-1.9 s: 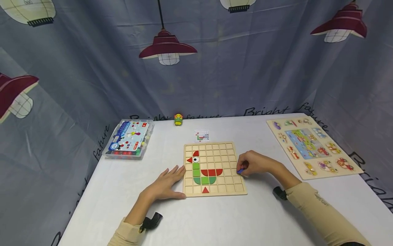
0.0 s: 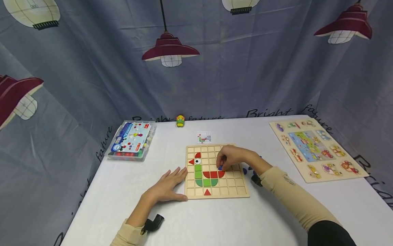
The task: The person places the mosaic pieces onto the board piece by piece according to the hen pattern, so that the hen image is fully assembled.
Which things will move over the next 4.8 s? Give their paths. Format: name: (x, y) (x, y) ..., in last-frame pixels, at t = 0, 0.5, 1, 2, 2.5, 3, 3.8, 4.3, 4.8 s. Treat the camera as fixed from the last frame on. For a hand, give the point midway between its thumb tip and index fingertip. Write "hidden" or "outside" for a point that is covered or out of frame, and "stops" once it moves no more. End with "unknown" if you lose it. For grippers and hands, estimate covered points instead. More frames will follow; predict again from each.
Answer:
blue semicircle mosaic piece: hidden hidden hidden (258, 172) (258, 172) (256, 173) (231, 162) (228, 161) (226, 162)
right hand: (225, 170) (240, 171) (255, 171) (263, 176) (262, 175) (260, 175) (235, 164) (233, 163) (231, 164)

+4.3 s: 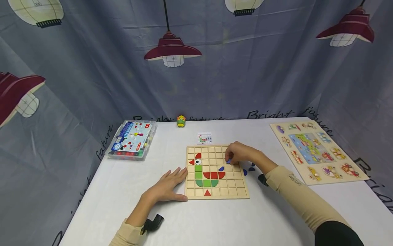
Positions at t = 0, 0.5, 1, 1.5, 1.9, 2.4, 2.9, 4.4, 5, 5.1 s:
right hand: (233, 164) (231, 165) (230, 165) (240, 165) (251, 173) (250, 175) (251, 177) (253, 177) (246, 172) (244, 172)

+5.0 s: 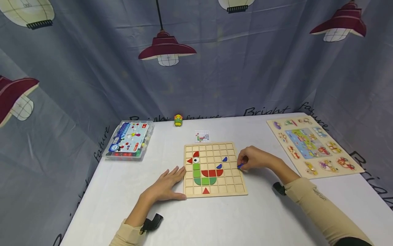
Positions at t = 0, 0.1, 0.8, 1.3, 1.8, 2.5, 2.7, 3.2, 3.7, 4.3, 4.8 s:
blue semicircle mosaic piece: (239, 166) (237, 165) (227, 166) stops
right hand: (244, 169) (241, 169) (231, 169) (231, 169) (230, 169) (249, 163) (256, 164) (262, 162) (256, 163) stops

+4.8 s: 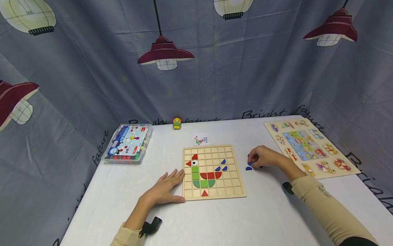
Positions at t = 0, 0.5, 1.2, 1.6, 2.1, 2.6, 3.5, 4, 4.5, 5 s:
blue semicircle mosaic piece: (251, 163) (244, 165) (227, 176) stops
right hand: (256, 166) (249, 168) (232, 178) (230, 179) (230, 179) (229, 178) (253, 167) (252, 169) stops

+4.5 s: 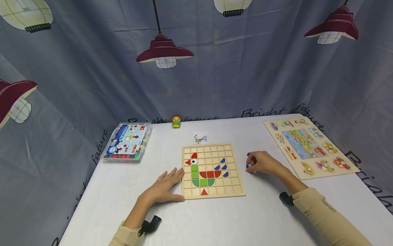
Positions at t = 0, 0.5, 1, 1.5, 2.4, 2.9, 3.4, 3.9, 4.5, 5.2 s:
blue semicircle mosaic piece: (247, 166) (247, 166) (239, 162) (230, 159) stops
right hand: (252, 168) (252, 169) (244, 165) (234, 162) (234, 162) (235, 161) (258, 158) (267, 164) (264, 164) (264, 167)

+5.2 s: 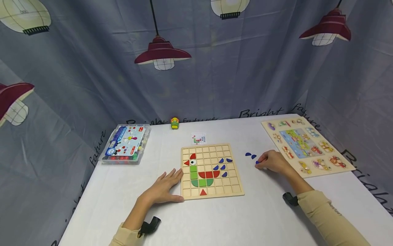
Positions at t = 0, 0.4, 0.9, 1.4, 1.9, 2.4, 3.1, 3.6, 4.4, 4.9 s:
blue semicircle mosaic piece: (257, 163) (256, 162) (247, 164) (232, 166) stops
right hand: (262, 166) (260, 166) (252, 167) (237, 168) (234, 169) (235, 169) (235, 169) (236, 170) (253, 157) (257, 157)

